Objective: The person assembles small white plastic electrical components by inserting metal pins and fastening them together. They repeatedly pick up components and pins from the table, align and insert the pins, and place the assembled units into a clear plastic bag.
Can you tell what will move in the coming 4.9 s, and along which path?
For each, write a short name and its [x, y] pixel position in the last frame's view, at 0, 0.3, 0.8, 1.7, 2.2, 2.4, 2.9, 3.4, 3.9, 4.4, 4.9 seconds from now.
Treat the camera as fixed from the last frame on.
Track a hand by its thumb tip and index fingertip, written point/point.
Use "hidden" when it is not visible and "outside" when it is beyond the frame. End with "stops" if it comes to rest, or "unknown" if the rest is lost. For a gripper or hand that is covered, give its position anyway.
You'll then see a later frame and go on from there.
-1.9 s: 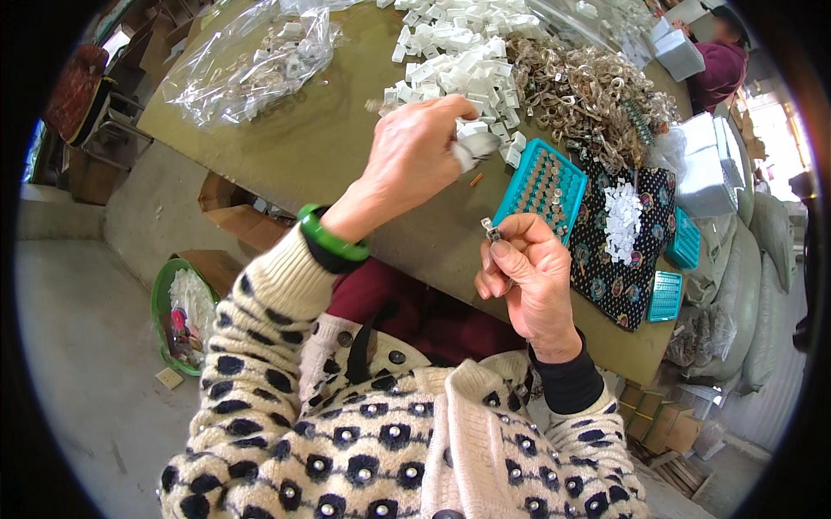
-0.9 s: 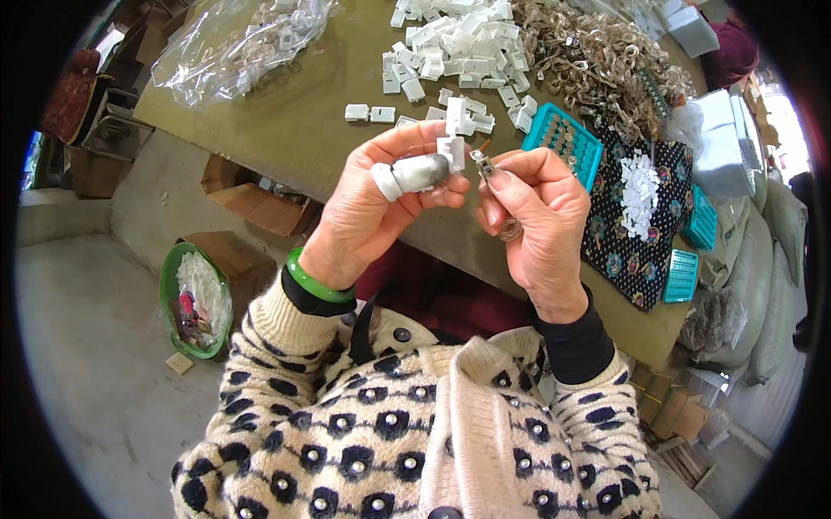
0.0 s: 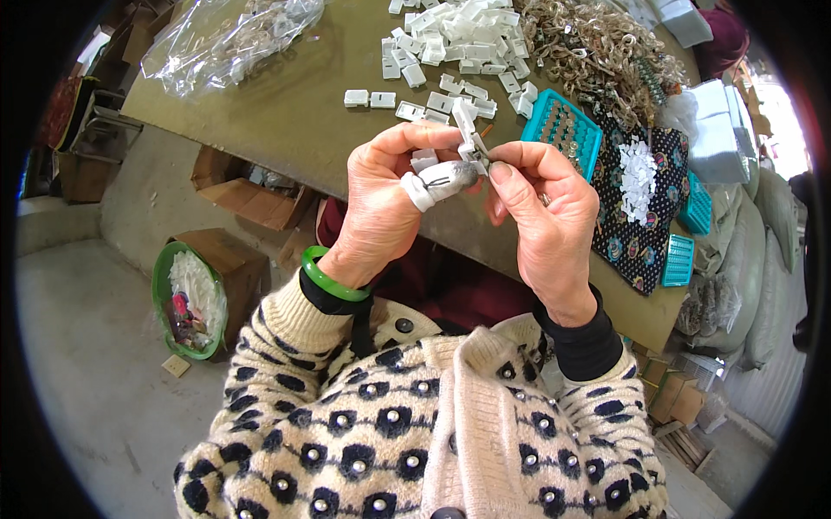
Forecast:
white hinged plastic case: [470, 135] [460, 138] [466, 143] [468, 149] [462, 155] [460, 158] [505, 230] [508, 206] [520, 188] [523, 164] [530, 168]
white hinged plastic case: [423, 160] [425, 165] [426, 165] [449, 195] hidden hidden hidden hidden hidden [491, 175] [493, 181]
coiled wire with small contact board: [488, 161] [526, 210] [517, 211] [506, 208] [499, 205] [497, 216] [490, 243] [484, 269] [499, 249] [512, 230] [515, 232]
left hand: [460, 169]/[453, 131] [463, 174]/[453, 140] [466, 170]/[459, 145] [452, 154]/[463, 147] [455, 170]/[460, 140] [454, 176]/[469, 153] [494, 239]/[499, 226] [503, 220]/[506, 205] [521, 197]/[516, 187] [516, 181]/[519, 158] [519, 188]/[526, 158]
right hand: [495, 166]/[491, 160] [487, 180]/[489, 169] [491, 182]/[499, 176] [496, 182]/[504, 182] [482, 194]/[478, 202] [487, 201]/[476, 199] [503, 235]/[495, 213] [580, 186]/[583, 176] [592, 177]/[601, 176] [582, 166]/[579, 154] [582, 167]/[581, 159]

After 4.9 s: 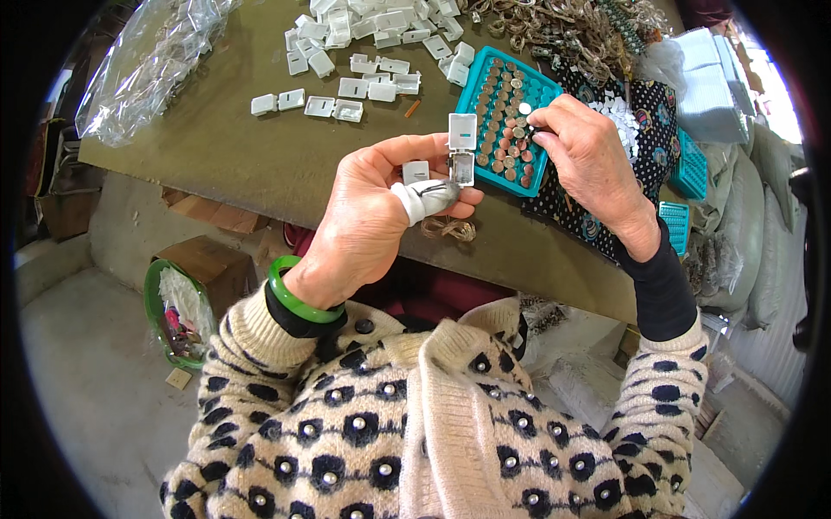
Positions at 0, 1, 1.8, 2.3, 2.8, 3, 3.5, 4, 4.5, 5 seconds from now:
white hinged plastic case: [461, 149] [445, 158] [444, 178] [451, 154] [452, 152] [451, 159] [450, 187] [447, 179] [463, 195] [456, 205]
white hinged plastic case: [415, 171] [397, 185] [397, 191] hidden hidden hidden [386, 207] hidden hidden hidden
coiled wire with small contact board: [449, 228] [433, 245] [425, 264] [441, 245] [442, 236] [439, 249] [432, 253] [446, 250] [460, 246] hidden
button cell battery: [530, 127] [452, 169] hidden hidden hidden hidden hidden hidden hidden hidden
button cell battery: hidden hidden hidden [523, 135] [467, 164] [453, 173] hidden hidden hidden hidden
left hand: [448, 177]/[457, 137] [436, 195]/[443, 153] [435, 195]/[434, 175] [414, 171]/[447, 144] [421, 175]/[441, 145] [420, 185]/[436, 157] [416, 213]/[433, 188] [404, 196]/[432, 171] [430, 204]/[443, 180] [426, 191]/[431, 190]
right hand: [541, 135]/[539, 126] [455, 180]/[464, 175] [499, 171]/[497, 163] [536, 137]/[536, 130] [472, 164]/[482, 157] [460, 174]/[465, 164] [449, 202]/[453, 164] [470, 165]/[467, 132] [476, 171]/[477, 165] [442, 211]/[448, 180]

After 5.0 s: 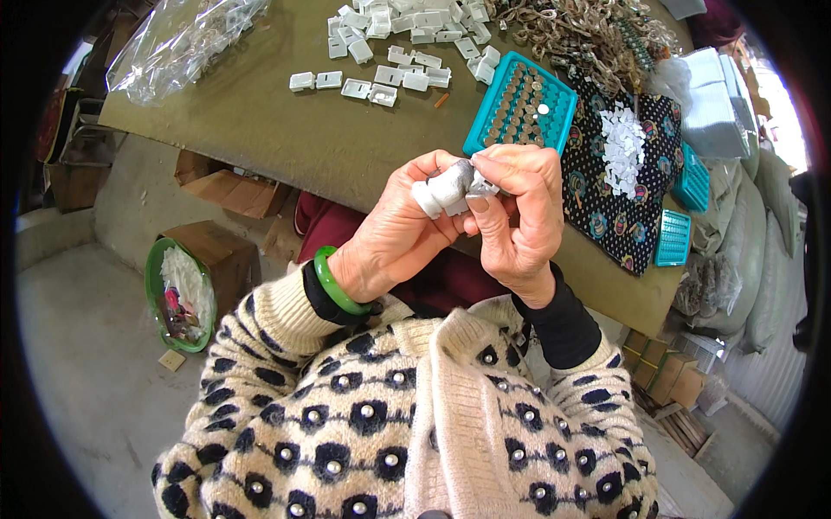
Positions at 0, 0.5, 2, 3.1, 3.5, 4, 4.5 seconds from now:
white hinged plastic case: [480, 184] [476, 186] [470, 199] [470, 199] [476, 205] outside hidden
left hand: [453, 170]/[457, 171] [437, 186]/[460, 182] [451, 188]/[455, 175] [441, 181]/[464, 173] [460, 194]/[468, 185] outside [306, 81]/[313, 60]
right hand: [467, 190]/[477, 158] [456, 184]/[474, 164] [608, 181]/[609, 183] [483, 194]/[493, 189] [500, 202]/[497, 198] [496, 211]/[500, 208] [458, 219]/[457, 214]

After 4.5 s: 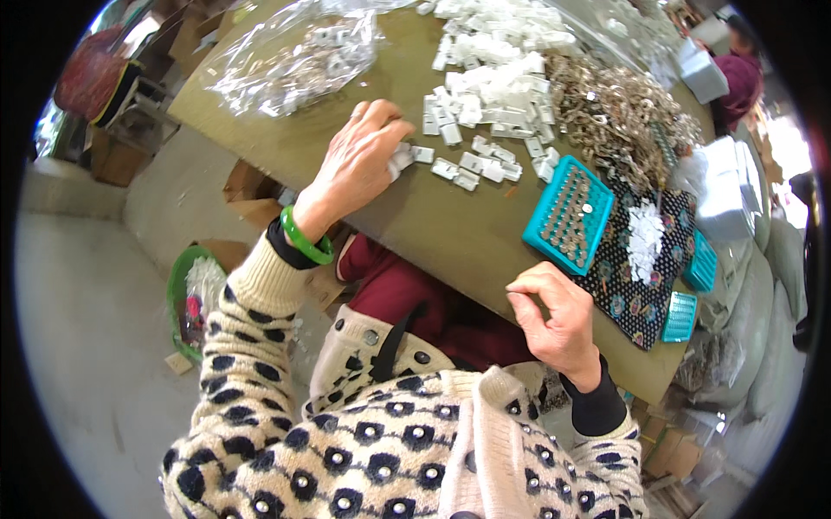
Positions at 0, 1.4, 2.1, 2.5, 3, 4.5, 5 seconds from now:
white hinged plastic case: [413, 153] [485, 217] [500, 171] [503, 201] [498, 200] [492, 210] [506, 214]
coiled wire with small contact board: hidden [619, 118] [555, 167] [553, 209] [560, 235] [552, 270] [570, 263]
left hand: [397, 147]/[407, 129] [488, 237]/[484, 210] [507, 186]/[511, 181] [511, 218]/[499, 186] [512, 220]/[502, 186] [503, 233]/[497, 213] [493, 237]/[506, 206]
right hand: [515, 293]/[517, 290] [629, 107]/[621, 116] [584, 178]/[564, 174] [528, 221]/[534, 196] [529, 227]/[536, 226] [527, 245]/[540, 241] [538, 241]/[543, 240]

